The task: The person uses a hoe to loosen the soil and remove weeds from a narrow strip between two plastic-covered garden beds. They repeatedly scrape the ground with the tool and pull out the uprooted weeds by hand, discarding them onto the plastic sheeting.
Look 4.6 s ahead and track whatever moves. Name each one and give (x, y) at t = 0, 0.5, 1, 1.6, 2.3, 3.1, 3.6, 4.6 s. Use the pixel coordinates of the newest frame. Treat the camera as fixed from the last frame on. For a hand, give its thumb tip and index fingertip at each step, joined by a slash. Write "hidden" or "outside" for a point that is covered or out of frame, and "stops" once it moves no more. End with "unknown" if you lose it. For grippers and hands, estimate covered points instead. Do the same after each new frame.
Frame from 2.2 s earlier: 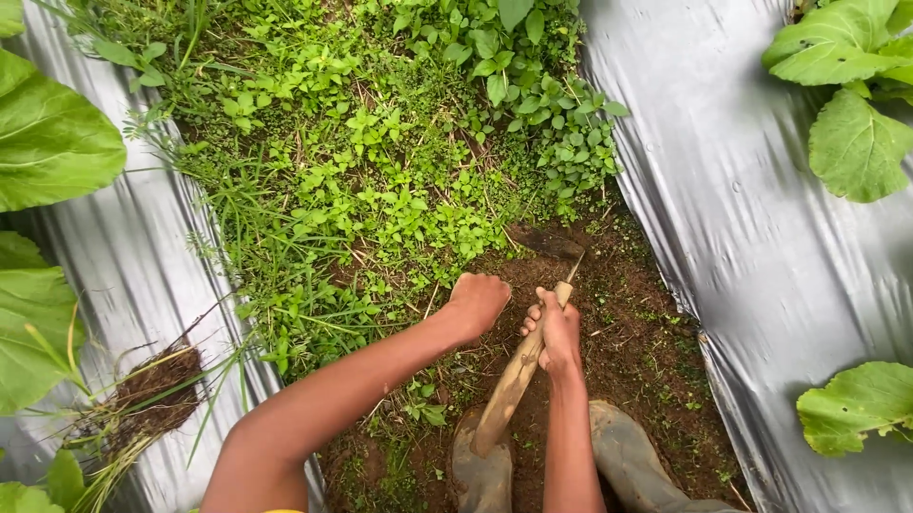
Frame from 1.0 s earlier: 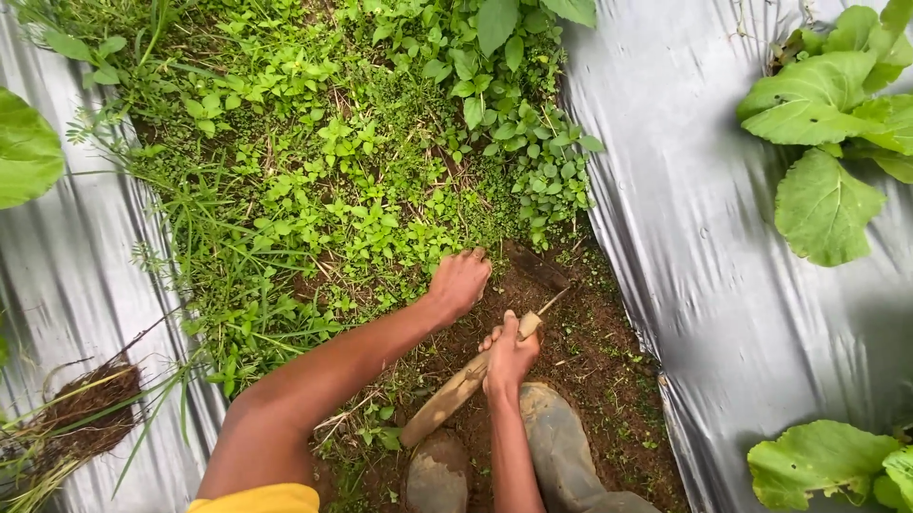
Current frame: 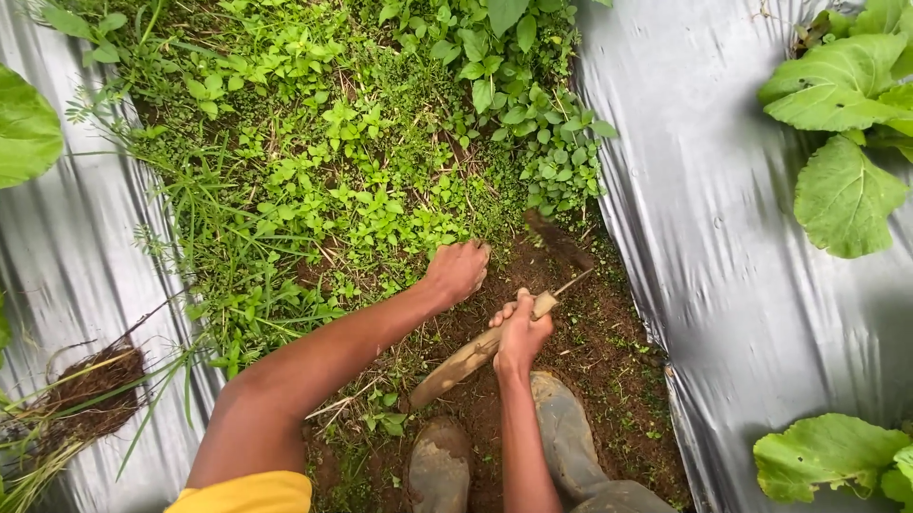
small hoe with wooden handle: (496, 338) (486, 351) (484, 354) (493, 344) (485, 353) (461, 366) (495, 349) (474, 369)
left hand: (480, 263)/(476, 264) (481, 277)/(506, 261) (466, 269)/(481, 261) (454, 270)/(468, 268) (450, 271)/(466, 269) (478, 279)/(494, 247) (466, 279)/(477, 243) (460, 297)/(466, 287)
right hand: (525, 292)/(515, 300) (503, 309)/(497, 317) (506, 310)/(499, 321) (531, 301)/(522, 309) (504, 304)/(498, 312) (476, 320)/(473, 327) (519, 300)/(514, 305) (502, 324)/(496, 331)

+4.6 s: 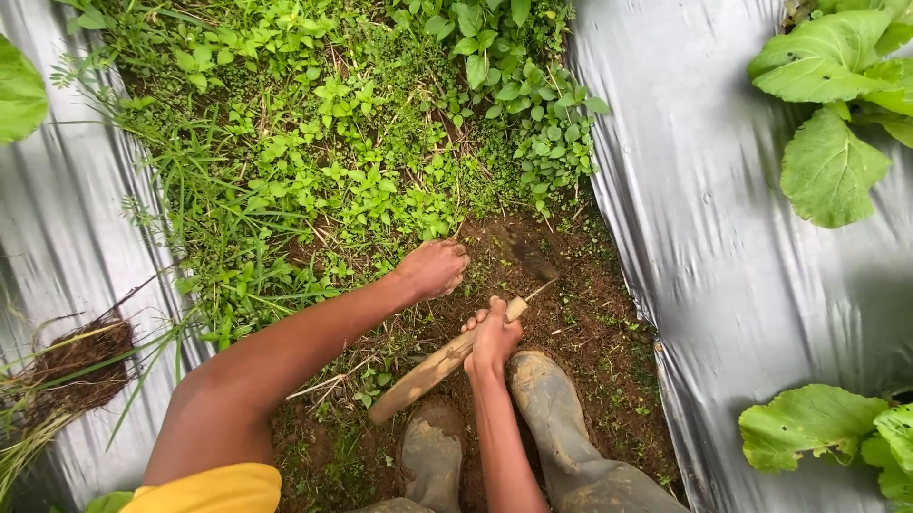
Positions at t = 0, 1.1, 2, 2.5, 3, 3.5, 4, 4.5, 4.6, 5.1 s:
small hoe with wooden handle: (466, 343) (439, 352) (432, 351) (427, 349) (424, 349) (428, 348) (449, 340) (451, 342) (436, 355) (423, 366)
left hand: (453, 275)/(459, 267) (425, 257)/(444, 233) (413, 259)/(416, 279) (408, 255)/(410, 269) (399, 253)/(408, 260) (399, 276)/(395, 287) (427, 262)/(428, 253) (420, 263)/(433, 259) (412, 267)/(424, 266) (408, 267)/(422, 263)
right hand: (494, 299)/(489, 306) (459, 301)/(458, 313) (443, 297)/(439, 309) (443, 296)/(439, 305) (441, 298)/(439, 307) (450, 293)/(443, 302) (473, 290)/(469, 300) (478, 292)/(472, 302) (447, 305)/(442, 314) (440, 314)/(437, 324)

